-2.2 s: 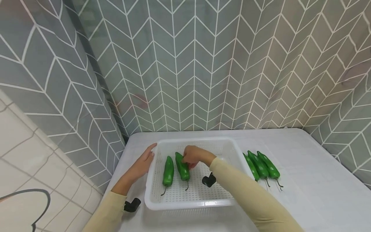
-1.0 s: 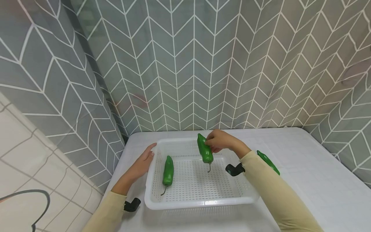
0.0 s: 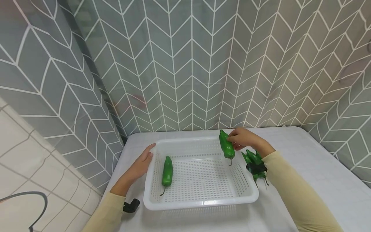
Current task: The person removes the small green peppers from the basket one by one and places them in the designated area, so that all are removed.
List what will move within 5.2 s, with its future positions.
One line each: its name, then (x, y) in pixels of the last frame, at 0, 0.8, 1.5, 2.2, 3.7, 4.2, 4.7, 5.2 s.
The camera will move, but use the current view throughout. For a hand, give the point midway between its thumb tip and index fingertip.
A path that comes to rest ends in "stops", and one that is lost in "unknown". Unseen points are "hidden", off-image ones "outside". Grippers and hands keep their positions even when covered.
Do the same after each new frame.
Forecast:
small green pepper: (227, 145) (245, 143) (255, 146) (263, 148) hidden hidden (275, 163) (275, 163)
right hand: (227, 141) (245, 139) (256, 141) (266, 143) unknown

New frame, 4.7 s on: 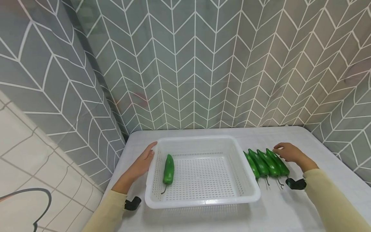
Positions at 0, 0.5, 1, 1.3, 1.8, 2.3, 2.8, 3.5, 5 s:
right hand: (275, 150) (266, 144) (256, 138) (246, 135) (234, 131) (218, 132) (201, 137) (184, 149) (169, 167)

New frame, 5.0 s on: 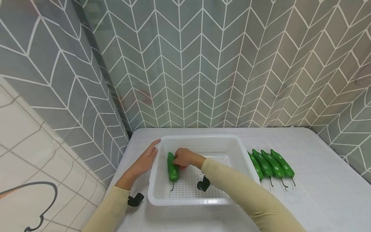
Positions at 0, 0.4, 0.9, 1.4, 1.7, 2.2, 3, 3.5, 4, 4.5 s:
small green pepper: (173, 168) (175, 167) (179, 161) (187, 154) (192, 152) (201, 145) (220, 142) (234, 142) (247, 142) hidden
right hand: (172, 165) (173, 163) (178, 156) (185, 148) (190, 145) (200, 139) (220, 134) (234, 134) (247, 135) unknown

